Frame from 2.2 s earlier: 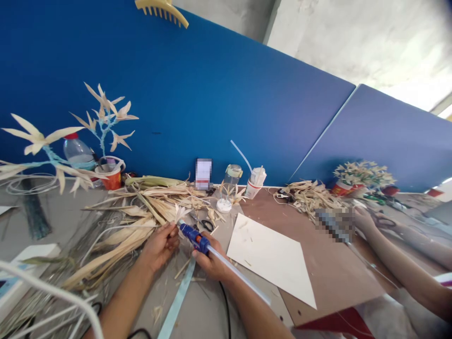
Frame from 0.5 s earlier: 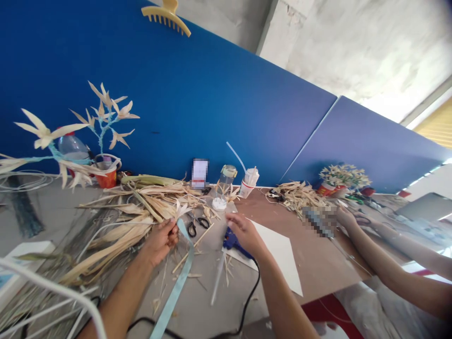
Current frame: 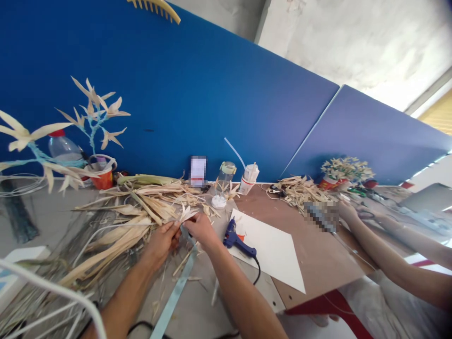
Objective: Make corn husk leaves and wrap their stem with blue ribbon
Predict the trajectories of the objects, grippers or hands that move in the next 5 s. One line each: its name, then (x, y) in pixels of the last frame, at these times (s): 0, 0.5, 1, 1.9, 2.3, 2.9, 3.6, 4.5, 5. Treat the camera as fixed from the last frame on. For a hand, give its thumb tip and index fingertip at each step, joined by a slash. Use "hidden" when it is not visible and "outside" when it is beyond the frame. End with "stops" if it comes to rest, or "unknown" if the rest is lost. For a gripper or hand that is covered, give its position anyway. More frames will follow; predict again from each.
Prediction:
left hand: (183, 220)/(179, 233) (181, 220)/(176, 230) (181, 223)/(181, 228) (184, 221)/(183, 223) (185, 221)/(181, 222) (185, 221)/(182, 221) (183, 219)/(181, 225) (177, 220)/(176, 218) (182, 224)/(179, 226)

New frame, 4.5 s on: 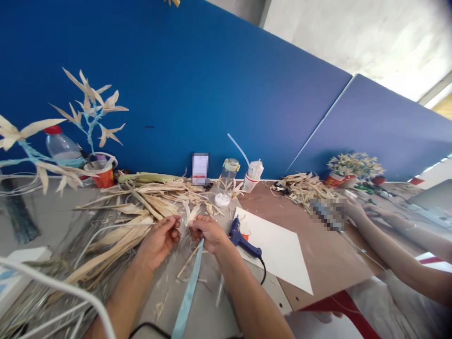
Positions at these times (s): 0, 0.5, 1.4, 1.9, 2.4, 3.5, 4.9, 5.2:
small corn husk leaf sprig: (190, 217) (187, 219) (186, 218) (183, 214) (182, 216) (178, 210) stops
light blue ribbon: (191, 284) (193, 283) (194, 269) (193, 260) (193, 276) (192, 274) (194, 279) (197, 279)
left hand: (179, 220)/(178, 217) (184, 224)/(182, 225) (187, 220)/(185, 228) (184, 220)/(181, 223) (187, 226)/(184, 229) (181, 215)/(177, 218) (182, 221)/(176, 224) (183, 220)/(177, 222)
right hand: (189, 223)/(196, 227) (183, 223)/(188, 229) (185, 226)/(186, 229) (185, 224)/(186, 227) (189, 223)/(184, 226) (186, 220)/(186, 224) (244, 248)/(244, 235) (245, 244)/(242, 237)

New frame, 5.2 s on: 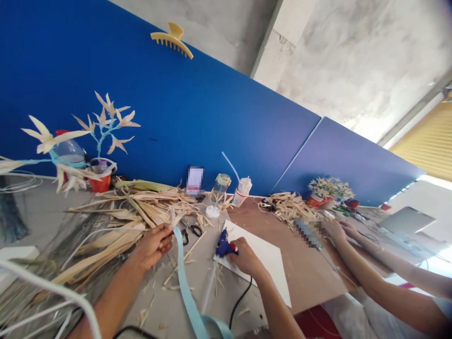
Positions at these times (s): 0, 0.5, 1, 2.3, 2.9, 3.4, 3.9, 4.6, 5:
blue hot glue gun: (225, 247) (252, 236) (197, 235) (189, 241) (190, 240) (191, 241) (192, 241) (197, 239) (225, 240)
right hand: (232, 255)/(229, 249) (245, 250)/(235, 241) (190, 246)/(189, 248) (182, 252)/(188, 251) (183, 251)/(188, 251) (183, 253)/(189, 253) (184, 251)/(189, 251) (188, 249)/(192, 249) (220, 250)/(226, 247)

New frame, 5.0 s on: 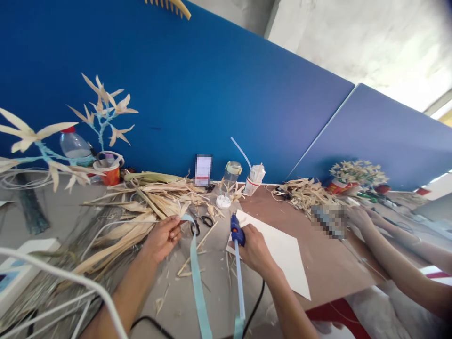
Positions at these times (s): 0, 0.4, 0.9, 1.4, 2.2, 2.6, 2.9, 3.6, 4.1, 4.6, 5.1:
blue hot glue gun: (237, 232) (246, 247) stops
light blue ribbon: (196, 281) (190, 283) (193, 286) (197, 297) (198, 292) (197, 290) (196, 284) (195, 285) (198, 287) (208, 294) (215, 293)
left hand: (182, 218)/(178, 220) (183, 219)/(179, 221) (186, 221)/(181, 226) (188, 220)/(182, 220) (189, 218)/(186, 220) (189, 221)/(189, 220) (189, 221)/(186, 220) (187, 222)/(189, 217) (186, 224)/(190, 218) (190, 226)/(190, 221) (185, 224)/(185, 219)
right hand: (232, 241)/(238, 238) (254, 250)/(254, 241) (182, 219)/(185, 223) (184, 224)/(184, 226) (189, 218)/(190, 224) (187, 222)/(189, 226) (190, 223)/(190, 227) (184, 222)/(186, 227) (183, 222)/(189, 228) (185, 227)/(189, 228) (188, 228)/(191, 229)

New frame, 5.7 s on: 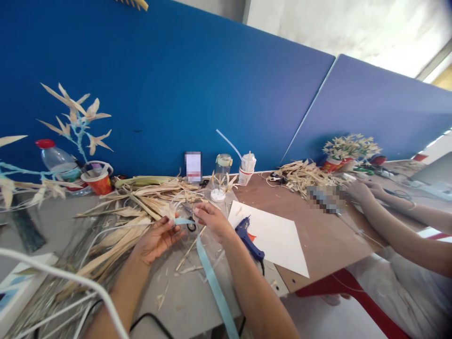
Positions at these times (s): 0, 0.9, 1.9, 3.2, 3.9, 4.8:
blue hot glue gun: (244, 234) (242, 234) (252, 213) (196, 221) (193, 226) (194, 224)
light blue ribbon: (211, 278) (201, 279) (246, 246) (196, 269) (197, 273) (197, 273)
right hand: (194, 210)/(195, 209) (246, 245)/(252, 239) (247, 223)/(247, 219) (191, 235)/(191, 234) (191, 238)/(193, 239) (193, 236)/(194, 239)

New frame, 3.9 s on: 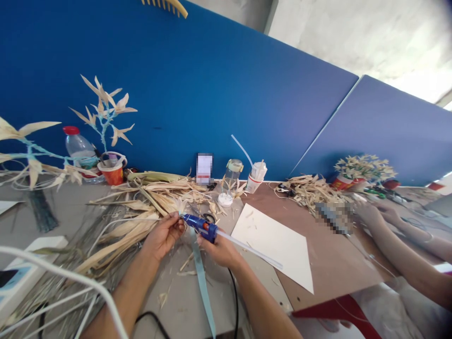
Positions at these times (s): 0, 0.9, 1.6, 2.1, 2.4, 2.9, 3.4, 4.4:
blue hot glue gun: (202, 227) (204, 226) (210, 226) (228, 216) (253, 220) (250, 232) stops
small corn husk leaf sprig: (181, 207) (184, 205) (182, 204) (180, 206) (179, 204) (177, 204) (182, 206) (191, 208)
light blue ribbon: (201, 276) (202, 276) (201, 274) (200, 271) (201, 273) (200, 273) (201, 272) (198, 293)
left hand: (180, 216)/(177, 214) (181, 217)/(179, 213) (178, 215)/(178, 213) (181, 215)/(177, 213) (175, 211)/(175, 213) (176, 213)/(174, 213) (181, 216)/(179, 212) (190, 216)/(185, 210)
right hand: (199, 239)/(201, 240) (201, 237)/(202, 240) (204, 237)/(203, 234) (221, 223)/(219, 221) (248, 224)/(250, 226) (254, 241)/(259, 237) (191, 211)/(189, 225) (190, 216)/(189, 219)

